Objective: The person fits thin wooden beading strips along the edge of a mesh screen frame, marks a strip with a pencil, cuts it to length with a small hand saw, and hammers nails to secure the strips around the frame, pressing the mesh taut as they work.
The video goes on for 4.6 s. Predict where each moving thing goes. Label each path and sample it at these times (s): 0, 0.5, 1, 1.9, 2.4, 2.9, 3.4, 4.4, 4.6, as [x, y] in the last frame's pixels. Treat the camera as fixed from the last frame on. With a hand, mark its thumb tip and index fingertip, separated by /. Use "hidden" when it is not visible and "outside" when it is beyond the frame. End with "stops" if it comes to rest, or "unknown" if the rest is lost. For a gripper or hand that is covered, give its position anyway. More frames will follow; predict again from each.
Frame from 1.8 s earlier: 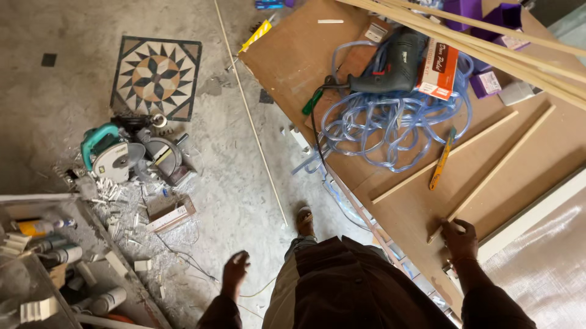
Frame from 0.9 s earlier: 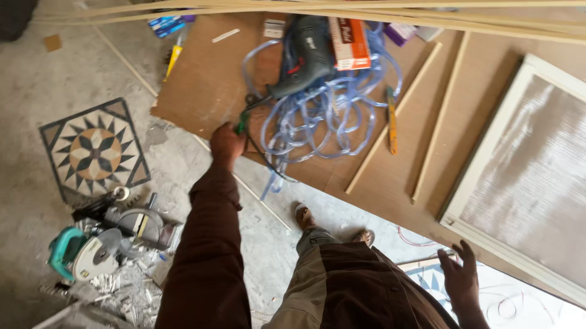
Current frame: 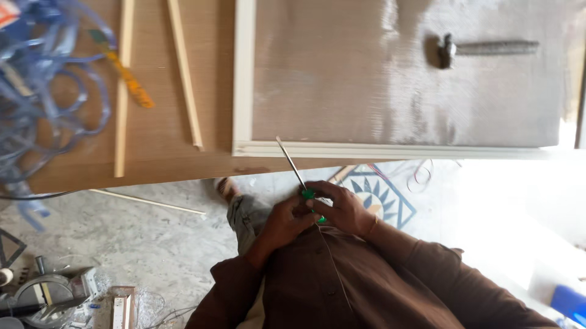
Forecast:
green-handled screwdriver: [302, 183] [401, 153] [434, 147] [429, 165] [428, 173] [426, 176] [427, 172] [423, 178] [427, 174]
small wooden offcut: hidden hidden hidden hidden hidden [405, 168] [405, 168] [405, 159] [413, 154]
left hand: [317, 218]/[317, 204] [392, 183]/[381, 176] [375, 127]/[355, 116] [370, 136]/[350, 125] [372, 137]/[354, 127] [374, 139]/[356, 128] [375, 138]/[359, 127] [373, 135]/[354, 126] [374, 132]/[356, 123]
right hand: [310, 202]/[305, 185] [415, 160]/[405, 153] [447, 140]/[447, 140] [440, 158]/[443, 160] [434, 167]/[445, 175] [438, 172]/[442, 179] [435, 166]/[439, 171] [433, 180]/[435, 194] [436, 176]/[444, 191]

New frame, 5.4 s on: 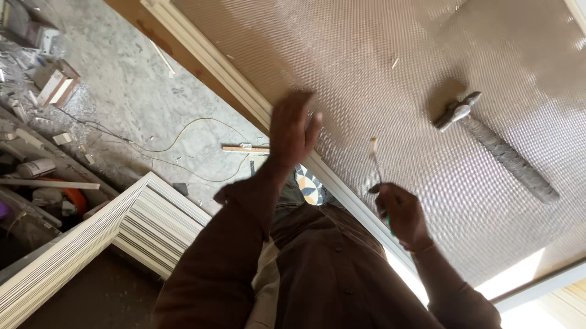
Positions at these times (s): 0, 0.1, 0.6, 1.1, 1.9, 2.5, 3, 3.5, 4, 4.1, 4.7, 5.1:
green-handled screwdriver: [381, 185] [364, 191] [381, 198] [403, 184] outside outside outside stops
thin wooden beading strip: hidden hidden hidden outside outside outside outside [224, 90] [361, 95] [355, 94] outside outside
yellow and teal saw blade: hidden hidden hidden outside outside outside outside [307, 69] [415, 152] [404, 154] outside [487, 177]
small wooden offcut: [374, 143] [352, 160] hidden hidden hidden hidden hidden hidden hidden hidden hidden hidden
left hand: [322, 116]/[316, 94] [335, 147]/[333, 125] [255, 165]/[258, 161] [221, 173]/[221, 172] outside outside outside unknown
right hand: [382, 188]/[370, 196] [369, 201]/[359, 206] [378, 208]/[374, 198] [396, 190]/[397, 169] outside outside outside [293, 144]/[304, 140] [333, 172]/[350, 174] [322, 169]/[341, 175] [526, 306]/outside [388, 242]/[448, 241]

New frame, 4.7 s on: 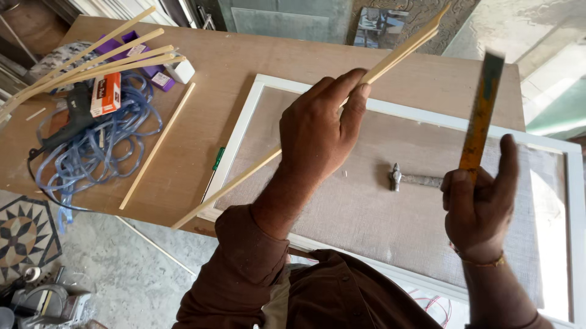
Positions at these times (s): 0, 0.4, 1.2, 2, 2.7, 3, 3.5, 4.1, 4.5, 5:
thin wooden beading strip: [286, 148] [269, 162] [240, 191] [212, 227] [236, 233] [235, 238] [253, 241] [229, 266] [276, 268] outside
yellow and teal saw blade: [480, 123] [385, 131] [358, 171] [337, 195] [336, 195] [339, 207] [352, 205] [384, 196] [366, 183] [338, 187]
left hand: [364, 89]/[360, 74] [367, 124]/[358, 119] [348, 169]/[345, 167] [324, 191]/[325, 185] [331, 201]/[328, 201] [335, 204]/[333, 202] [352, 223]/[349, 215] [326, 203]/[321, 197] [356, 228]/[350, 223] [304, 269]/[304, 271]
right hand: [461, 173]/[480, 146] [400, 186]/[404, 159] [375, 201]/[370, 176] [354, 225]/[348, 203] [353, 224]/[346, 198] [363, 229]/[353, 206] [368, 229]/[361, 207] [396, 240]/[385, 216] [358, 237]/[356, 222] [346, 214]/[353, 217]

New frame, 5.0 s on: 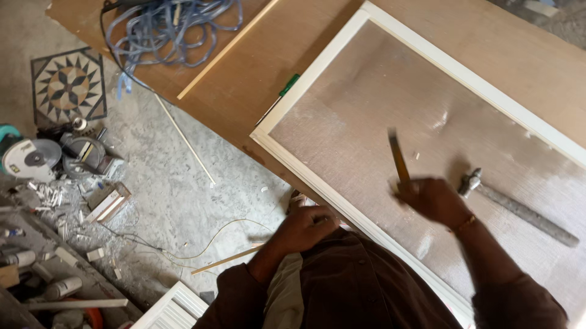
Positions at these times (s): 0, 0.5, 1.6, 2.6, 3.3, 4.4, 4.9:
thin wooden beading strip: [256, 249] [250, 240] [468, 265] [461, 239] [464, 263] [450, 277] [452, 281]
yellow and teal saw blade: [399, 163] [305, 141] hidden hidden hidden hidden hidden
left hand: [336, 224]/[333, 225] [312, 216]/[314, 216] [371, 219]/[360, 224] [364, 267]/[371, 238] [368, 271]/[374, 248] [371, 253]/[371, 244] [368, 265]/[376, 240]
right hand: [393, 191]/[396, 197] [309, 152]/[302, 152] [424, 253]/[413, 240] [403, 251]/[384, 241] [398, 262]/[384, 248] [376, 267]/[380, 243] [481, 233]/[500, 218]

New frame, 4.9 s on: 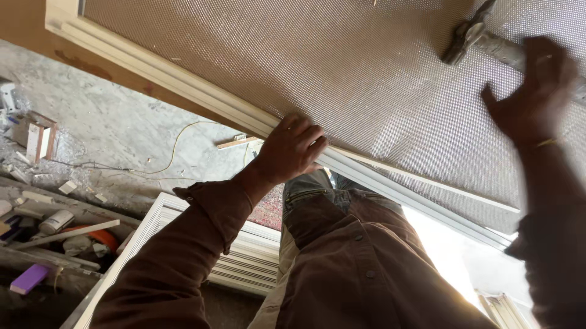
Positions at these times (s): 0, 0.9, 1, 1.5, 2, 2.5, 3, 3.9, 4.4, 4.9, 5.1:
thin wooden beading strip: [421, 178] [402, 176] [406, 182] [391, 180] [403, 183] [401, 187] [405, 193] [405, 197] [404, 193] [402, 177] [400, 179]
hammer with grey handle: [522, 58] [396, 156] [400, 155] [400, 167] [412, 163] [434, 153] [431, 171] [443, 183] [447, 186] [453, 167] [443, 177]
white-framed mesh screen: [353, 46] [353, 46] [353, 46] [353, 46] [353, 46] [353, 46] [353, 46] [357, 78] [362, 76] [362, 59] [361, 56]
left hand: [318, 171]/[324, 140] [319, 177]/[323, 147] [318, 177]/[323, 147] [317, 176]/[319, 149] [336, 183]/[341, 157] [331, 183]/[335, 158] [326, 182]/[331, 157] [353, 199]/[354, 179] [344, 187]/[346, 165] [370, 184]/[376, 162] [367, 185]/[370, 165]
right hand: [476, 94]/[512, 66] [401, 162]/[391, 146] [404, 165]/[393, 138] [405, 160]/[394, 147] [409, 168]/[401, 144] [421, 159]/[417, 133] [425, 179]/[414, 162] [434, 185]/[431, 162] [438, 196]/[434, 174] [437, 171]/[435, 148] [439, 175]/[434, 157]

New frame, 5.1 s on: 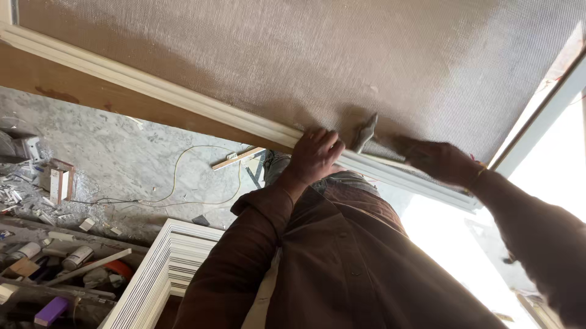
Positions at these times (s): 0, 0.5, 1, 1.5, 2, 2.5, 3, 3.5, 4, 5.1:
thin wooden beading strip: [371, 157] [371, 159] [386, 161] [371, 169] [373, 156] [366, 163] [371, 163] hidden hidden hidden
hammer with grey handle: [417, 151] [448, 148] [469, 143] [462, 177] [446, 167] [439, 166] [461, 166] [445, 180] [418, 135] [88, 68]
white-framed mesh screen: [298, 41] [299, 40] [314, 38] [313, 51] [304, 32] [309, 43] [330, 17] stops
left hand: [341, 170]/[337, 147] [343, 169]/[339, 147] [373, 182]/[374, 162] [362, 187]/[363, 166] [363, 177]/[366, 153] [358, 185]/[359, 161] [361, 180]/[361, 159] [356, 175]/[359, 154] [288, 127]/[271, 94] outside
right hand: [415, 150]/[407, 134] [440, 156]/[429, 140] [455, 157]/[456, 139] [446, 185]/[435, 168] [430, 170]/[429, 145] [433, 167]/[428, 145] [447, 176]/[443, 155] [431, 184]/[451, 157] [407, 145]/[420, 119] [116, 95]/[93, 66]

